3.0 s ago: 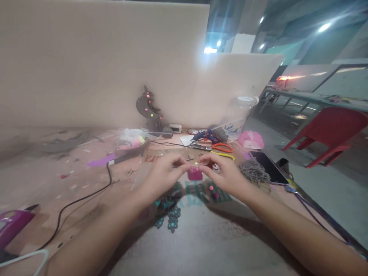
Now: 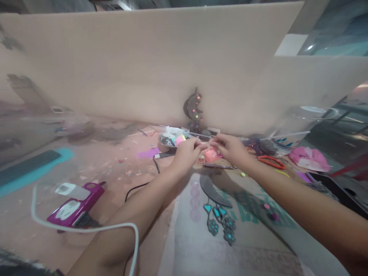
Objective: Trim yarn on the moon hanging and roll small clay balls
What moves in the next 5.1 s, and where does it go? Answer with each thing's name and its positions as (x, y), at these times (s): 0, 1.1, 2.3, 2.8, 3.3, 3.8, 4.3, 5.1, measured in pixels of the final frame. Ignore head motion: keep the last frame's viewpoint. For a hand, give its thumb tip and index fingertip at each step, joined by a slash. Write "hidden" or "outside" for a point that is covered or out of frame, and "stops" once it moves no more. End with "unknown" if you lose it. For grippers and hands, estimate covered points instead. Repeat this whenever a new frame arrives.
magenta clay lump in clear wrap: (211, 153) (168, 140) stops
small pink clay ball: (267, 206) (267, 206) (266, 207) (237, 175) stops
left hand: (203, 143)/(201, 149) (217, 173)/(216, 174) (213, 172)/(214, 173) stops
right hand: (211, 144)/(213, 148) (281, 205)/(279, 205) (268, 209)/(263, 206) (237, 175)/(233, 171) (255, 213)/(239, 201) (251, 248)/(225, 205) (247, 257)/(220, 215) (243, 228)/(222, 190)

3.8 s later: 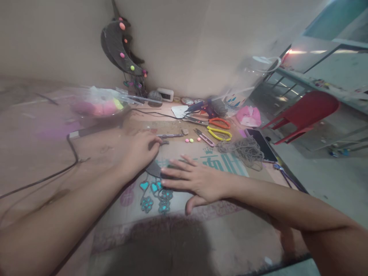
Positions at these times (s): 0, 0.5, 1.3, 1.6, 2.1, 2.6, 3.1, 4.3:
small purple clay ball: (211, 175) (211, 175) (211, 175) (211, 175) (211, 175) (211, 175) (196, 165) hidden
right hand: (184, 211)/(164, 178) (180, 219)/(157, 189) (182, 193)/(165, 161) (176, 227)/(152, 198) (190, 219)/(168, 188) (198, 157)/(190, 146) (195, 169)/(190, 164) (178, 193)/(163, 165)

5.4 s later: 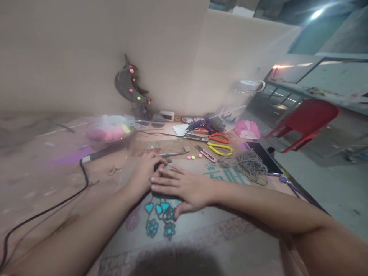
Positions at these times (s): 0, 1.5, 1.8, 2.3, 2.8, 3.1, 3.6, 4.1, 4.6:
small purple clay ball: hidden (199, 189) (201, 187) (187, 167) (187, 167) (187, 167) (187, 167) (185, 170) (185, 170)
right hand: (175, 222)/(156, 188) (203, 197)/(196, 183) (199, 192)/(199, 187) (219, 168)/(219, 179) (263, 213)/(267, 230) (218, 189)/(215, 189) (188, 169)/(186, 168) (201, 152)/(197, 153) (199, 157)/(199, 154)

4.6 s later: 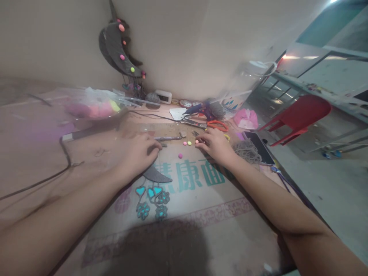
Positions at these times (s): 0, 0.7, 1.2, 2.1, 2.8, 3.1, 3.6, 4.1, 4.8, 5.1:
small peach clay ball: (197, 142) (194, 154) (194, 154) (194, 154) (194, 154) (194, 154) (195, 161) (188, 170) stops
left hand: (158, 149)/(160, 150) (158, 148)/(160, 150) (158, 148)/(161, 150) (158, 148)/(161, 151) (158, 148)/(161, 150) (158, 148)/(161, 150) (182, 163)/(184, 163) (188, 172)/(189, 180) (187, 172)/(187, 184) (188, 172)/(189, 180)
right hand: (196, 143)/(196, 141) (197, 151)/(193, 135) (184, 173)/(174, 143) (184, 171)/(173, 142) (202, 149)/(196, 135) (195, 157)/(190, 152) (193, 166)/(192, 164) (186, 178)/(186, 171) (184, 180)/(185, 173) (187, 175)/(184, 172)

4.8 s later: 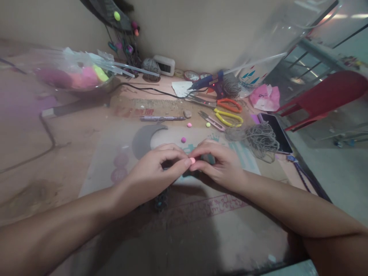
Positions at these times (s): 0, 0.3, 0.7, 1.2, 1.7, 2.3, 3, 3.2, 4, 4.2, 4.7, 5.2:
small peach clay ball: (192, 160) (192, 160) (193, 160) (192, 159) (192, 162) (192, 163) (189, 163) (191, 162) (191, 167) (190, 167) (194, 164) (208, 144)
left hand: (192, 160)/(190, 173) (193, 161)/(193, 169) (193, 162)/(193, 170) (192, 161)/(190, 170) (188, 160)/(194, 158) (186, 158)/(190, 159) (179, 156)/(187, 162) (180, 154)/(187, 155) (183, 162)/(186, 164) (181, 159)/(183, 164) (185, 154)/(187, 157) (180, 149)/(184, 150)
right hand: (188, 170)/(189, 161) (191, 164)/(188, 161) (193, 165)/(188, 163) (192, 162)/(191, 161) (190, 165)/(192, 165) (190, 165)/(191, 166) (186, 168)/(187, 166) (188, 167)/(189, 167) (188, 170)/(190, 173) (187, 171)/(189, 174) (192, 169)/(193, 171) (207, 144)/(207, 150)

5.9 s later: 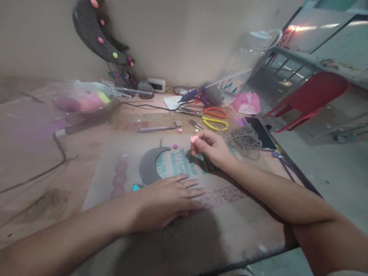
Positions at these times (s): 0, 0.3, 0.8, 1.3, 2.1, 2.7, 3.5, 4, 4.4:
small peach clay ball: (194, 139) (191, 152) (186, 154) (186, 160) (188, 151) (183, 160) (182, 155) (182, 160) (195, 154)
left hand: (185, 208)/(204, 201) (175, 168)/(181, 165) (177, 161)/(183, 153) (177, 161)/(180, 159) (173, 162)/(176, 156) (169, 156)/(172, 162) (177, 161)/(183, 151) (172, 158)/(179, 137) (153, 138)/(156, 133)
right hand: (193, 141)/(194, 145) (187, 155)/(189, 155) (182, 159)/(182, 160) (181, 164)/(179, 164) (184, 155)/(183, 157) (180, 163)/(179, 165) (178, 158)/(180, 162) (182, 159)/(181, 159) (191, 157)/(198, 156)

